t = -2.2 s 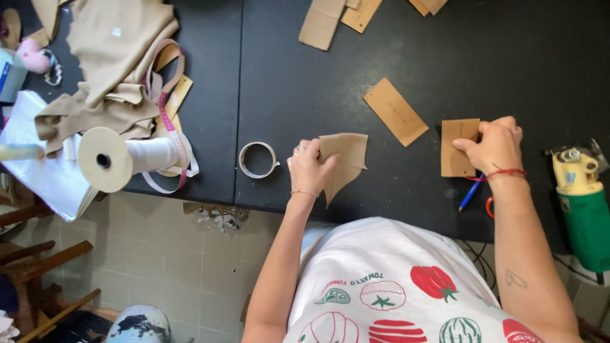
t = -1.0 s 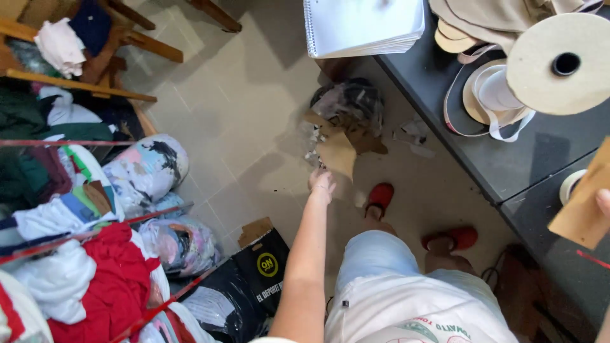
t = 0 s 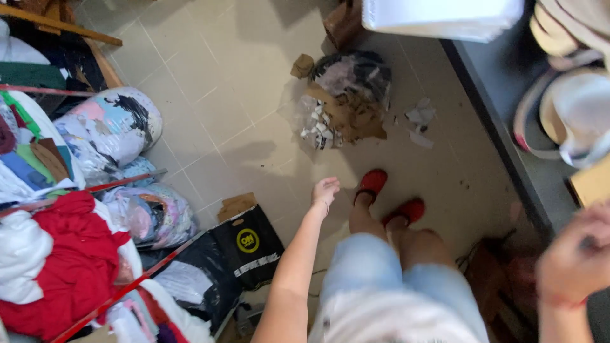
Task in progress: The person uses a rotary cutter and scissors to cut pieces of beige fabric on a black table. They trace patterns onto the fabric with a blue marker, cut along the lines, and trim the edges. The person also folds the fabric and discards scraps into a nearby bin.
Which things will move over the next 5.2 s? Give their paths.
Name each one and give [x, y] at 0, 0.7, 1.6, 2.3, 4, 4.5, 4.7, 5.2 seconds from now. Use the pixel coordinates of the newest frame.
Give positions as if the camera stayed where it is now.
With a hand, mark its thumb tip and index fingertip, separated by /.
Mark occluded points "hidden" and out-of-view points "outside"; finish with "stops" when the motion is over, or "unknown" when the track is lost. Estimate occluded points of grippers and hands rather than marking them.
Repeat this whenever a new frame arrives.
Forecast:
long beige fabric scrap: hidden [332, 106] [333, 93] hidden hidden hidden hidden hidden
left hand: [333, 186]/[337, 180] [342, 166]/[338, 163] [316, 156]/[319, 156] [346, 182]/[346, 176] outside outside outside outside
right hand: [606, 223]/[581, 222] [337, 114]/[334, 111] [345, 84]/[353, 83] [348, 146]/[341, 137] outside unknown

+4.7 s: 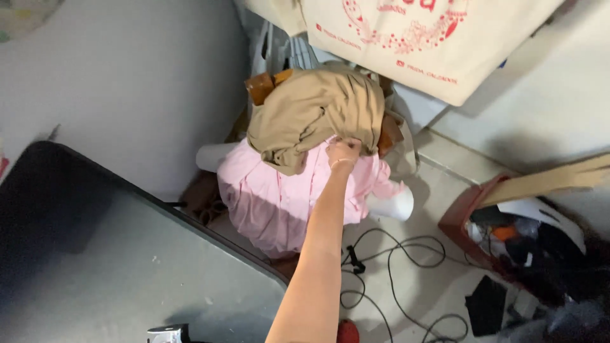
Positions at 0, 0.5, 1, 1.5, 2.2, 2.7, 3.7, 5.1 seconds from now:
large beige fabric: [316, 114] [317, 129] outside hidden outside outside outside outside
left hand: [358, 143]/[354, 142] [360, 170]/[347, 165] outside unknown

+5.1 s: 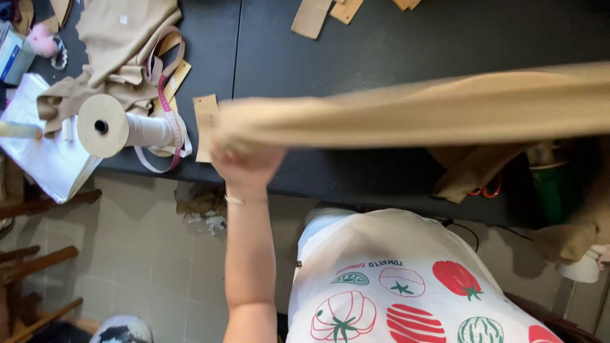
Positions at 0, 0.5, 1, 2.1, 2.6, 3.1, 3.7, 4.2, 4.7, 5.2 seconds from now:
large beige fabric: [448, 116] [440, 42] hidden [465, 72] [450, 25] [444, 83] [451, 59] [412, 97] [410, 110] [412, 108]
blue pen with white cap: [419, 162] [419, 162] [419, 162] [419, 162] [419, 162] [419, 162] [419, 162] [418, 169] [417, 177] [416, 184]
left hand: [212, 139]/[241, 129] outside [368, 129]/[364, 117] [366, 106]/[342, 98] [249, 21]/[264, 0] [274, 121]/[279, 117] [275, 78]/[289, 53] [310, 132]/[311, 115] [334, 162]/[330, 164] [327, 163]/[324, 167]

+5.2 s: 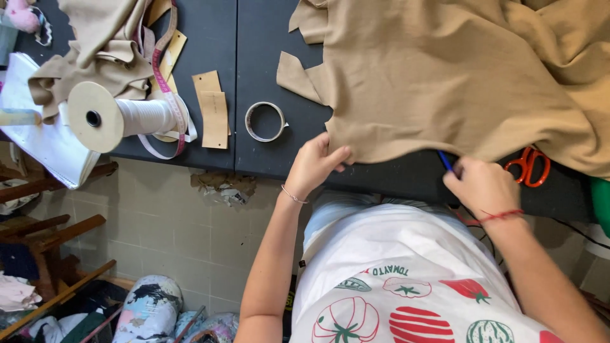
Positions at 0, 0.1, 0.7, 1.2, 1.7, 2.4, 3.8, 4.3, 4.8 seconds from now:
rectangular cardboard template: [214, 120] [214, 120] [214, 120] [214, 120] [214, 120] [214, 120] [328, 186] [312, 199] [384, 170]
large beige fabric: [457, 81] [451, 80] [434, 69] [448, 58] [455, 50] [410, 97] [443, 89] [434, 112] [428, 111]
blue pen with white cap: [446, 162] [462, 182] [472, 180] [481, 77] outside [480, 31] [479, 161] [468, 191] [410, 146]
left hand: [348, 149]/[344, 152] [336, 163]/[322, 168] [295, 98]/[291, 88] [350, 6]/outside [385, 128]/[373, 120] [328, 48]/[332, 27] [329, 168]/[328, 163] [309, 178]/[306, 185] [362, 127]/[355, 112]
right hand: [452, 177]/[458, 180] [469, 202]/[483, 204] [475, 167]/[469, 169] [460, 65]/[472, 36] outside [487, 28]/[484, 30] [488, 186]/[492, 170] [464, 202]/[473, 191] [390, 160]/[399, 154]

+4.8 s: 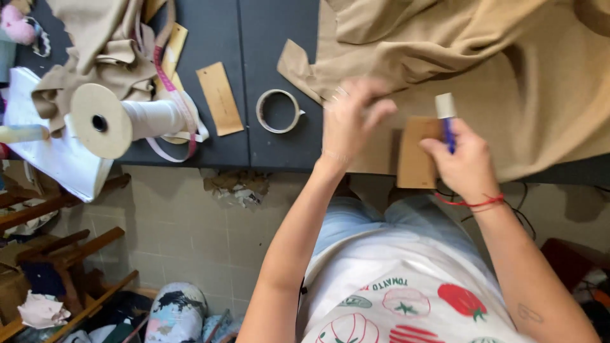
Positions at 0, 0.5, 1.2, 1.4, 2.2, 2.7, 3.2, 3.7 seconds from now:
rectangular cardboard template: [418, 153] [362, 139] [355, 137] [355, 129] [362, 122] [355, 124] [359, 128] [362, 128]
large beige fabric: [467, 81] [443, 102] [439, 93] stops
blue pen with white cap: [447, 124] [381, 113] [365, 113] [377, 101] [359, 129] [394, 81] [421, 106] [379, 193]
left hand: [394, 106]/[385, 90] [337, 46]/[329, 45] [350, 150]/[351, 139] [348, 154]/[358, 140] [367, 172]/[371, 169] [359, 153]/[365, 140] [353, 139]/[365, 120] [360, 142]/[369, 118]
right hand: [426, 141]/[435, 134] [372, 132]/[374, 105] [364, 130]/[364, 101] [365, 127]/[372, 89] [339, 148]/[339, 151] [353, 96]/[354, 93] [384, 102]/[384, 100] [368, 171]/[365, 165]

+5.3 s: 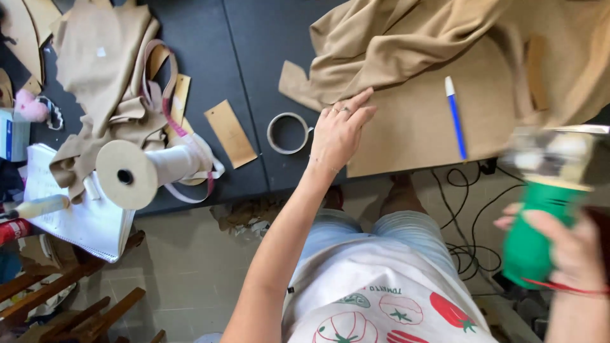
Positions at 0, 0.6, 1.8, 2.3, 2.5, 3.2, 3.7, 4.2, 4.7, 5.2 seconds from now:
large beige fabric: [453, 76] [440, 85] [432, 83] [439, 73] [437, 74] [445, 90] [441, 93] [443, 90] [449, 79] [456, 52]
green electric rotary cutter: [545, 212] [391, 236] [365, 192] [365, 172] [387, 218] [417, 234] [414, 223] [412, 207] [401, 181] [431, 164]
left hand: [361, 120]/[372, 111] [343, 175]/[337, 177] [333, 180]/[331, 180] [318, 173]/[321, 173] [299, 168]/[306, 170] [367, 168]/[358, 172] [366, 168]/[359, 172] [368, 171]/[360, 172] [366, 170]/[359, 171] [359, 169]/[357, 174]
right hand: [530, 217]/[513, 211] [378, 249]/[397, 243] [334, 197]/[367, 186] [341, 179]/[367, 168] [370, 230]/[391, 218] [402, 245]/[419, 240] [398, 233]/[420, 229] [394, 214]/[410, 208] [381, 182]/[398, 178] [415, 173]/[420, 154]

